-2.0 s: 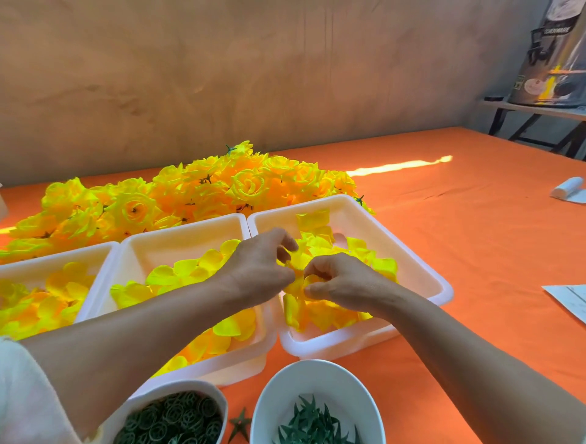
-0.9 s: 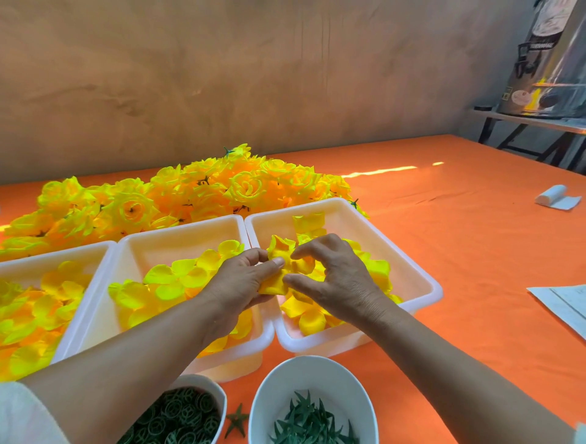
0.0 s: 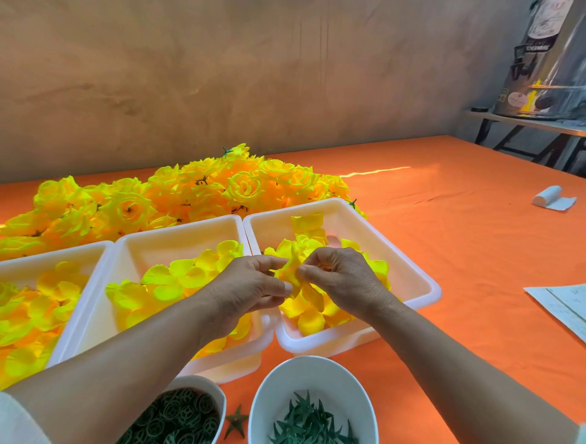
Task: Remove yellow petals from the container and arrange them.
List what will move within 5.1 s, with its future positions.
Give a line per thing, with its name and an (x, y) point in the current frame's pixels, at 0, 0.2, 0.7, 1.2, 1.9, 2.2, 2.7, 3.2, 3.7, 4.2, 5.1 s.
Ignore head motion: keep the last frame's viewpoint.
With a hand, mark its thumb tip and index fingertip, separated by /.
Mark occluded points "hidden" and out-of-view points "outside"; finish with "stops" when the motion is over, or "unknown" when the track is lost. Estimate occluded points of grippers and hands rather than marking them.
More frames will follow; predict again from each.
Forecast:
yellow fabric petal stack: (293, 273) (311, 257) (339, 245) (348, 249) (320, 247) (333, 239) (312, 257) (310, 252) (315, 259) (357, 238) hidden
left hand: (293, 290)/(295, 264) (282, 283)/(293, 263) (275, 275)/(282, 258) (272, 264)/(274, 255) (303, 255)/(292, 266) (315, 254)/(288, 258) (314, 243)/(315, 251) (304, 241)/(292, 239) (316, 242)/(306, 257) (273, 247)/(280, 233) (283, 246)/(279, 233)
right hand: (297, 270)/(304, 277) (317, 248)/(319, 259) (351, 231)/(344, 242) (350, 235)/(347, 240) (336, 235)/(336, 249) (348, 224)/(335, 236) (321, 240)/(310, 249) (321, 248)/(323, 255) (299, 257)/(321, 262) (352, 231)/(359, 235) (323, 295)/(319, 278)

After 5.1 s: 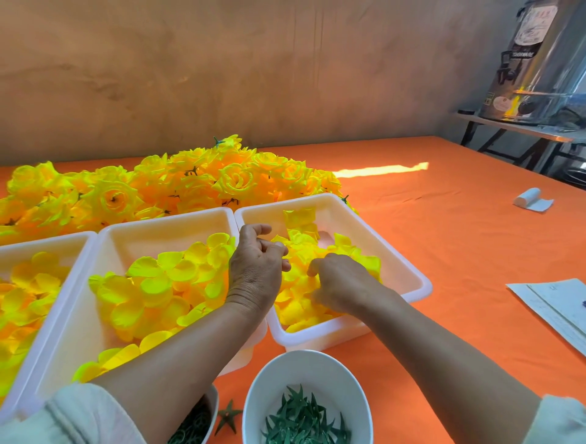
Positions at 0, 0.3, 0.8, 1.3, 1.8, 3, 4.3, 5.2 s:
yellow fabric petal stack: hidden (310, 273) (302, 249) (311, 258) (322, 260) (315, 253) (315, 250) (327, 250)
left hand: (276, 239)/(272, 226) (282, 239)/(276, 221) (301, 247)/(292, 231) (305, 253)/(300, 242) (323, 258)/(300, 252) (306, 244)/(306, 257) (287, 247)/(281, 224) (309, 259)/(325, 262)
right hand: (314, 289)/(310, 272) (323, 262)/(321, 260) (315, 253)/(311, 255) (311, 247)/(319, 255) (311, 245)/(320, 253) (319, 240)/(315, 257) (331, 255)/(322, 261) (340, 242)/(334, 249)

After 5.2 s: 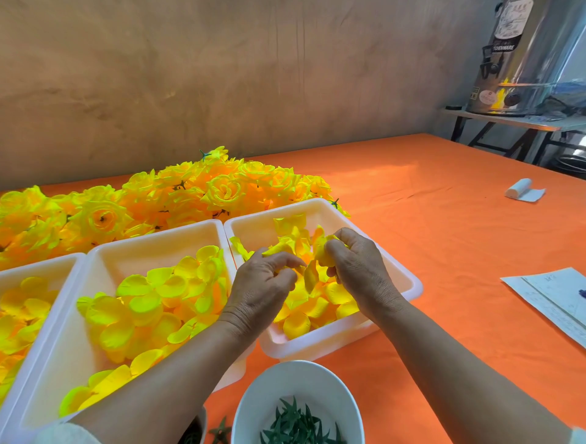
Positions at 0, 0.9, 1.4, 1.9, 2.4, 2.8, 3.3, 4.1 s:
yellow fabric petal stack: (316, 257) (332, 225) (300, 246) (296, 259) (297, 256) (302, 260) (272, 245) (286, 249)
left hand: (297, 268)/(313, 270) (322, 274)/(316, 256) (288, 248)/(288, 253) (304, 269)/(301, 267) (305, 275)/(304, 277) (295, 257)/(294, 270) (253, 243)/(263, 251) (273, 241)/(279, 251)
right hand: (328, 249)/(323, 256) (349, 229)/(343, 234) (322, 246)/(316, 251) (299, 263)/(296, 252) (297, 269)/(309, 268) (309, 253)/(310, 269) (342, 224)/(333, 229) (323, 222)/(326, 215)

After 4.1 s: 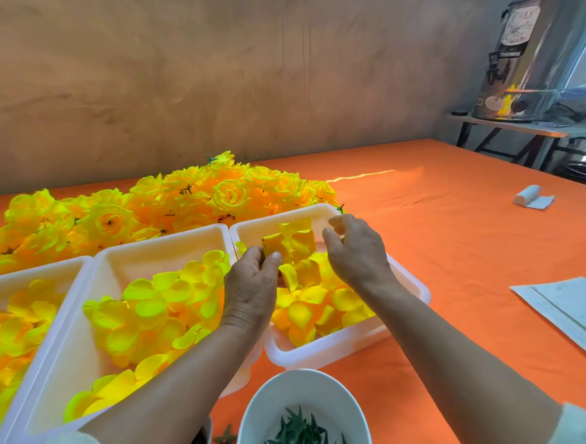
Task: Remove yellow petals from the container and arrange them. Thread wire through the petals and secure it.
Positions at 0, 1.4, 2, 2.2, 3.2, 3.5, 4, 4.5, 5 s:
yellow fabric petal stack: (291, 255) (284, 251) (270, 251) (284, 259) hidden hidden hidden hidden hidden
left hand: (278, 247)/(285, 257) (261, 246)/(273, 257) (251, 245)/(262, 252) (269, 249)/(274, 263) (311, 312)/(291, 320) (310, 290)/(320, 287) (217, 260)/(236, 244) (61, 345)/(74, 323) outside
right hand: (329, 228)/(331, 221) (321, 244)/(318, 252) (369, 228)/(365, 232) (358, 209)/(352, 210) (344, 280)/(353, 276) (320, 277)/(303, 265) (329, 270)/(315, 259) (303, 295)/(294, 292) (171, 369)/(172, 356)

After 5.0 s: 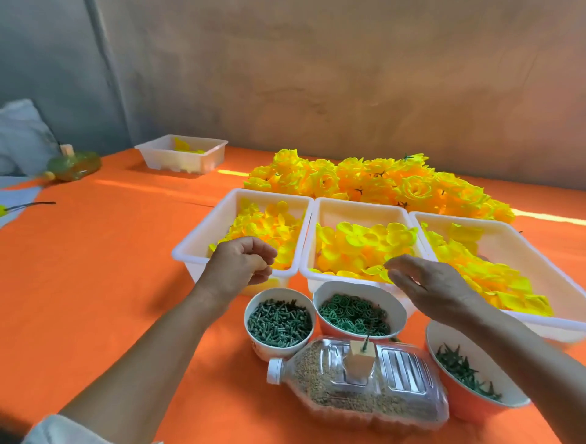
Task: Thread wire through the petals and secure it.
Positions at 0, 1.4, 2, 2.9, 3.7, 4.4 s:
small green plastic stem piece: hidden hidden (290, 301) (343, 286) (366, 302) (368, 305)
left hand: (261, 266)/(273, 257) (279, 317)/(285, 314) (277, 298)/(298, 300) (366, 315)/(366, 287) (382, 290)/(386, 298) (392, 287)/(387, 294)
right hand: (388, 272)/(382, 268) (370, 273)/(373, 277) (372, 275)/(373, 277) (372, 270)/(375, 281) stops

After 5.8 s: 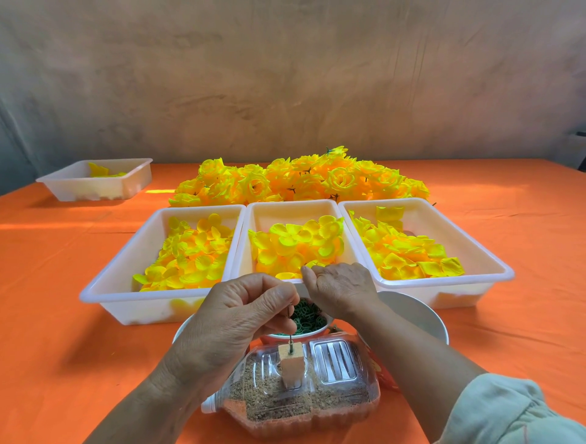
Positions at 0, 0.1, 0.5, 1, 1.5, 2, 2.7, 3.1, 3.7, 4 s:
small green plastic stem piece: (289, 309) (290, 309) (290, 317) (292, 338) (291, 343) stops
small yellow fabric petal: hidden hidden hidden hidden hidden hidden hidden hidden (194, 238) (235, 246)
left hand: (294, 293)/(301, 302) (292, 295)/(298, 303) (295, 322)/(300, 311) (297, 343)/(298, 335) (262, 298)/(264, 293) (206, 281)/(212, 259) (196, 265)/(200, 251) (187, 257)/(192, 244) (196, 245)/(202, 233) (233, 248)/(241, 236)
right hand: (302, 266)/(311, 279) (303, 266)/(312, 279) (305, 265)/(313, 276) (305, 266)/(312, 278) (307, 273)/(309, 273) (302, 269)/(308, 277) (296, 267)/(303, 277) (302, 267)/(311, 278) (304, 269)/(322, 289) (303, 265)/(310, 272)

